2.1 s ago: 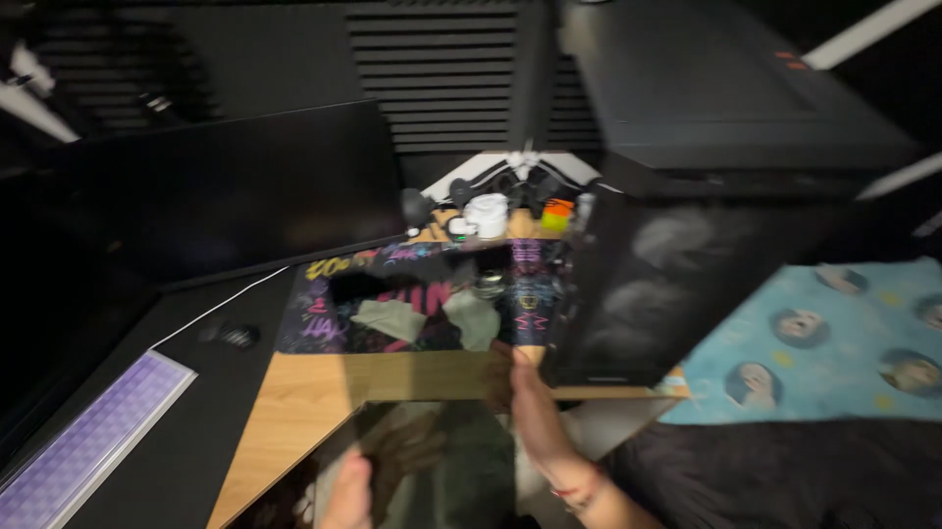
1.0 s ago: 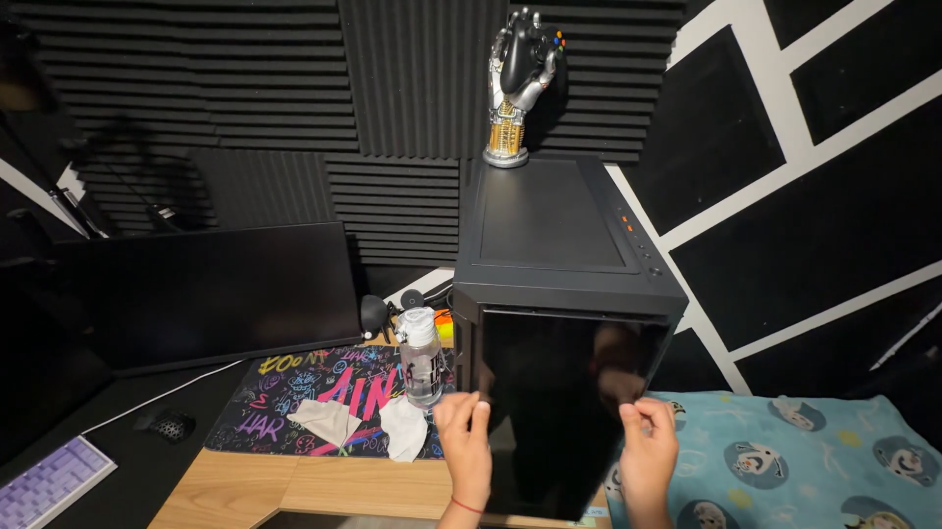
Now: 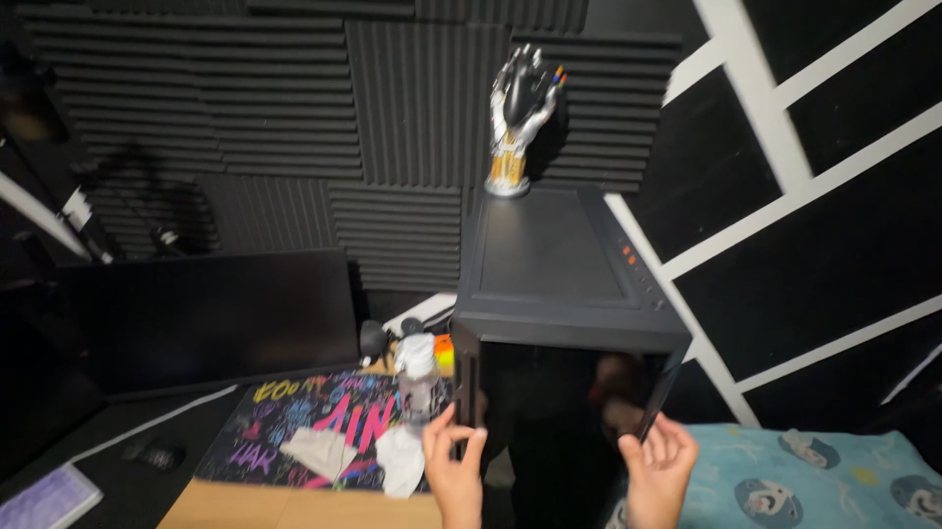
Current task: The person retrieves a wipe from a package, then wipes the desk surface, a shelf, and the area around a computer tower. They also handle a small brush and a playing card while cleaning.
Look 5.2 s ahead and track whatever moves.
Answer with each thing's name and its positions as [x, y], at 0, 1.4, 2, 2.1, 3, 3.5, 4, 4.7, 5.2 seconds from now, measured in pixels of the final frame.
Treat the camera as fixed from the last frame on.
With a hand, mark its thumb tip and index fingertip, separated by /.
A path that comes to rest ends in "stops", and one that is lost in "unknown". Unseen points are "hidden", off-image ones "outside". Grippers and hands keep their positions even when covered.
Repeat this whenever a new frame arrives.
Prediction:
tinted glass computer case panel: [556, 444] [536, 420] [528, 431] [532, 441] [532, 441] hidden hidden hidden hidden
crumpled used white wipe: [400, 460] [400, 460] [400, 460] [400, 460] [400, 460] [287, 485] outside outside hidden
left hand: [478, 430]/[475, 437] outside/[437, 502] outside/[440, 515] outside/[434, 507] outside [241, 506]/[252, 492] outside outside unknown
right hand: [628, 438]/[665, 424] outside/[609, 510] outside/[604, 525] outside [393, 478]/[393, 466] [281, 518]/[279, 515] outside outside unknown

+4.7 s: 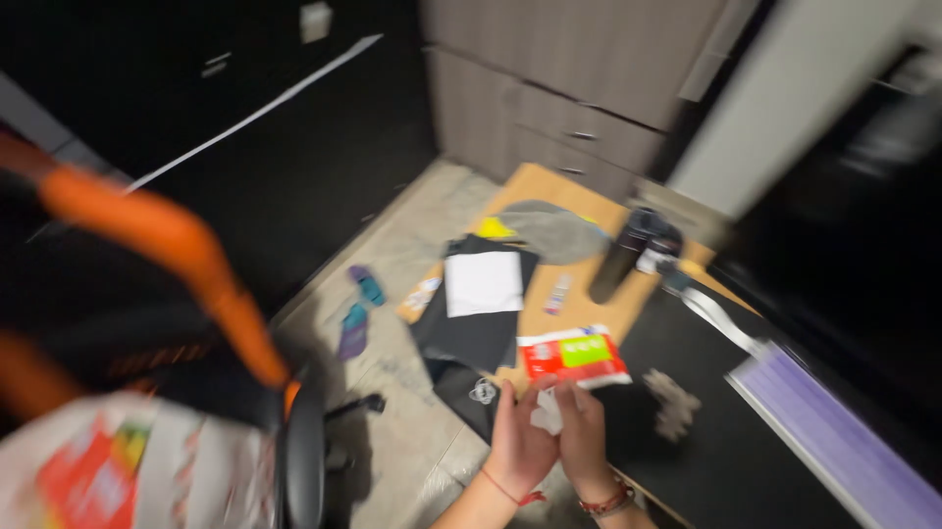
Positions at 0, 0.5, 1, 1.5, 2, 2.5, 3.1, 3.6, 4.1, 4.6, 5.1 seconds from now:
crumpled used white wipe: [548, 410] [353, 417] [44, 427] [51, 502] hidden hidden hidden hidden hidden hidden hidden
red and white wipes package: [573, 357] [573, 357] [573, 357] [573, 357] [573, 357] [571, 339] [570, 322] [564, 312] [566, 337] [585, 331] [577, 330]
left hand: [507, 379]/[551, 380] [263, 500]/[282, 474] [203, 500]/[192, 484] [189, 498]/[194, 494] [300, 405]/[299, 413] [476, 355]/[468, 357] [537, 327]/[535, 324] [533, 309]/[561, 306] [556, 353]/[559, 346] [565, 340]/[559, 332] [566, 341]/[574, 337]
right hand: [558, 388]/[544, 400] [351, 378]/[348, 407] [59, 443]/[40, 408] [126, 477]/[95, 435] [329, 357]/[330, 315] [563, 367]/[568, 343] [580, 340]/[584, 346] [570, 344]/[570, 331] [555, 331]/[566, 344] [563, 346]/[563, 341] [567, 336]/[570, 344]

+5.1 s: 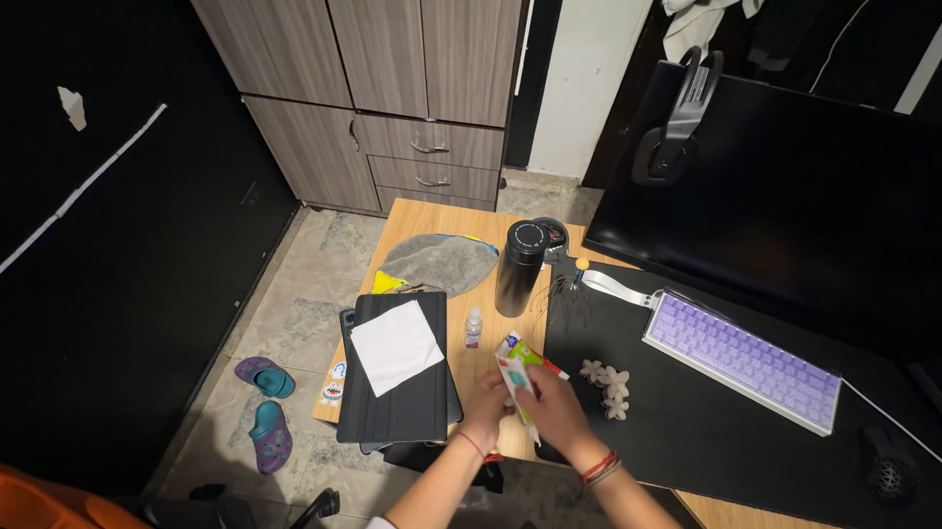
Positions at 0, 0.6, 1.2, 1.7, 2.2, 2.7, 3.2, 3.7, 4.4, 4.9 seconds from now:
red and white wipes package: [525, 376] [502, 383] [512, 382] [507, 375] [504, 367] [511, 355] [506, 348] [523, 332] [518, 341] [530, 352]
left hand: [517, 386]/[522, 379] [496, 361]/[512, 361] [522, 379]/[520, 366] [508, 390]/[515, 380] [515, 376]/[509, 376] [526, 366]/[523, 370] [522, 374]/[518, 377] [514, 372]/[504, 362] [496, 344]/[488, 325] [515, 349]/[500, 332]
right hand: [519, 389]/[525, 396] [528, 382]/[507, 370] [534, 395]/[523, 373] [521, 400]/[515, 384] [528, 382]/[526, 381] [535, 371]/[539, 364] [518, 362]/[534, 366] [531, 352]/[532, 363] [522, 403]/[520, 412] [527, 359]/[530, 356]

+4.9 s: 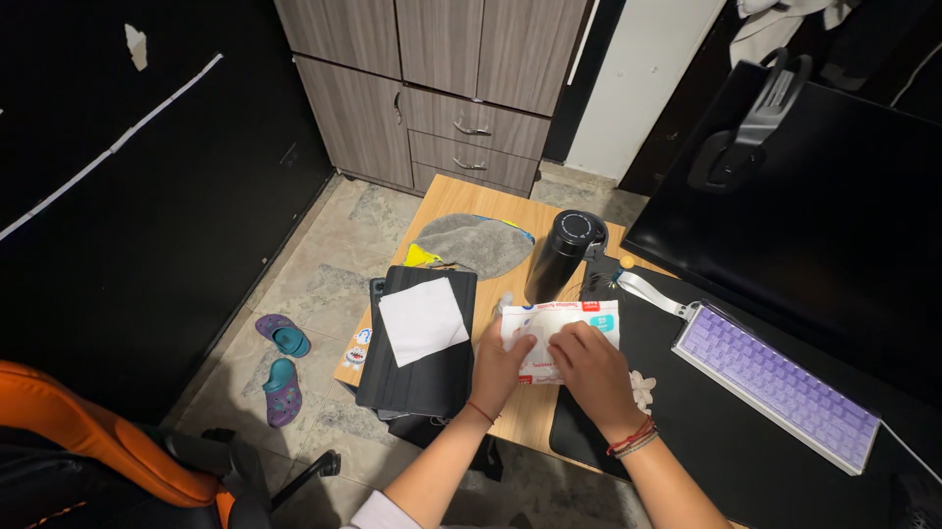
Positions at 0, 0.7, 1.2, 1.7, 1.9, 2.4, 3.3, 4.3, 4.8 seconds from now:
red and white wipes package: [561, 338] [557, 335] [582, 293] [546, 318] [536, 327] [510, 345] [475, 395] outside outside
left hand: [541, 336]/[527, 317] [538, 327]/[523, 313] [562, 288]/[548, 268] [519, 314]/[505, 301] [511, 337]/[502, 324] [491, 353]/[489, 338] [450, 386]/[445, 371] outside outside
right hand: [551, 347]/[555, 344] [560, 335]/[565, 341] [594, 294]/[595, 298] [563, 324]/[562, 323] [534, 338]/[538, 329] [514, 365]/[515, 361] [471, 394]/[476, 394] outside outside

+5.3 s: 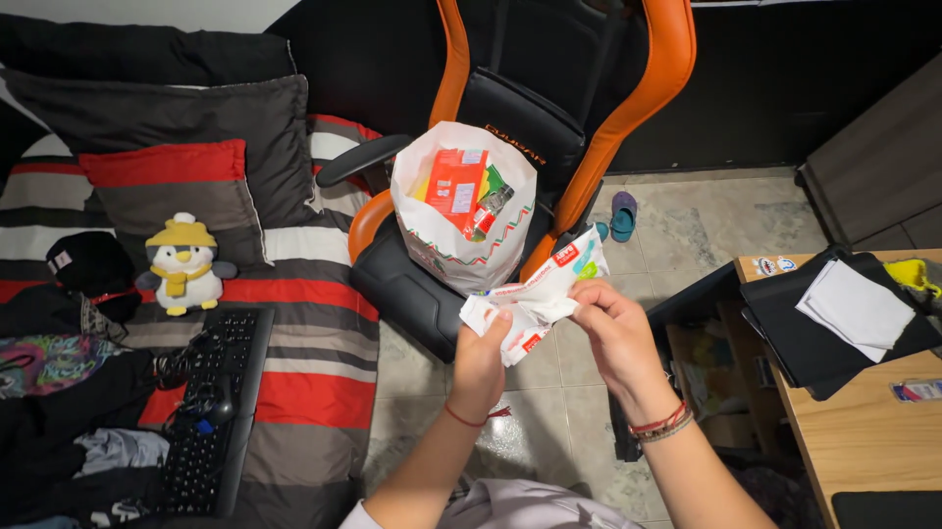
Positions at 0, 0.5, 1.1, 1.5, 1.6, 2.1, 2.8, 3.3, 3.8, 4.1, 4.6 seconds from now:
red and white wipes package: [536, 297] [536, 287] [550, 300] [554, 315] [579, 320] [560, 319] [745, 392] [875, 490] [873, 458] stops
fresh white wipe: [555, 306] [570, 307] [587, 310] [583, 323] [567, 327] [615, 288] [866, 397] [938, 460] [854, 300] [858, 314] [907, 512]
folded white wipe: hidden hidden hidden hidden hidden [671, 293] [870, 435] [930, 506] outside [856, 422] [848, 415]
left hand: [523, 300]/[508, 285] [509, 319]/[505, 293] [515, 296]/[511, 294] [526, 312]/[529, 312] [532, 325]/[539, 329] [523, 315]/[520, 305] [735, 371]/[729, 330] [939, 446]/outside [848, 284]/[847, 272] [839, 322]/[861, 288] outside
right hand: [571, 308]/[577, 310] [550, 305]/[554, 313] [629, 301]/[622, 307] [586, 322]/[584, 331] [558, 318]/[558, 332] [675, 288]/[671, 271] [910, 449]/[900, 408] outside outside [916, 443]/[936, 462] [908, 520]/[917, 521]

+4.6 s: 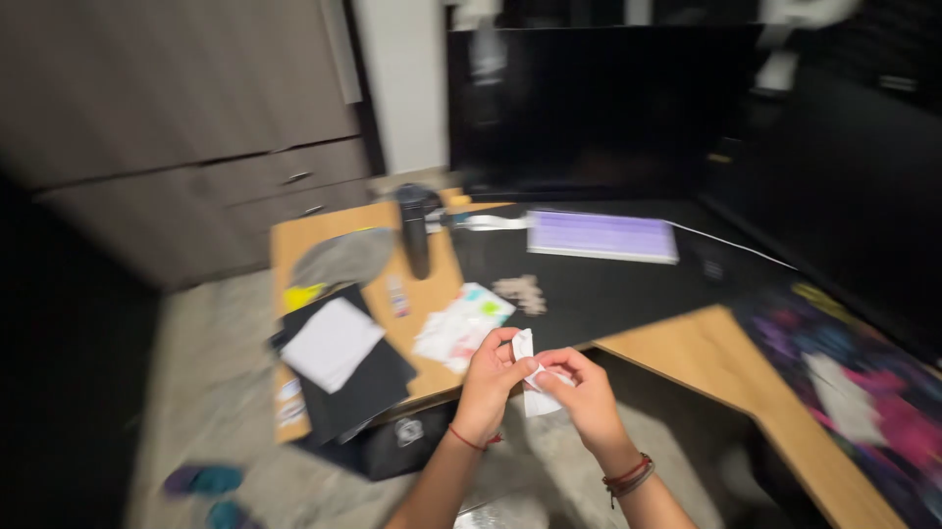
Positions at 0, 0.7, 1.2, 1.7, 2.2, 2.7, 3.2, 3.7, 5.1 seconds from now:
fresh white wipe: [537, 376] outside outside outside outside [661, 468] [657, 438] [721, 412] [743, 317]
left hand: [536, 361]/[525, 338] outside outside outside outside [672, 462]/[664, 466] [622, 423]/[624, 425] [711, 407]/[709, 370] [730, 319]/[758, 282]
right hand: [542, 374]/[540, 368] outside outside outside outside [697, 465]/[696, 464] [692, 443]/[684, 445] [745, 387]/[739, 382] [768, 343]/[768, 331]

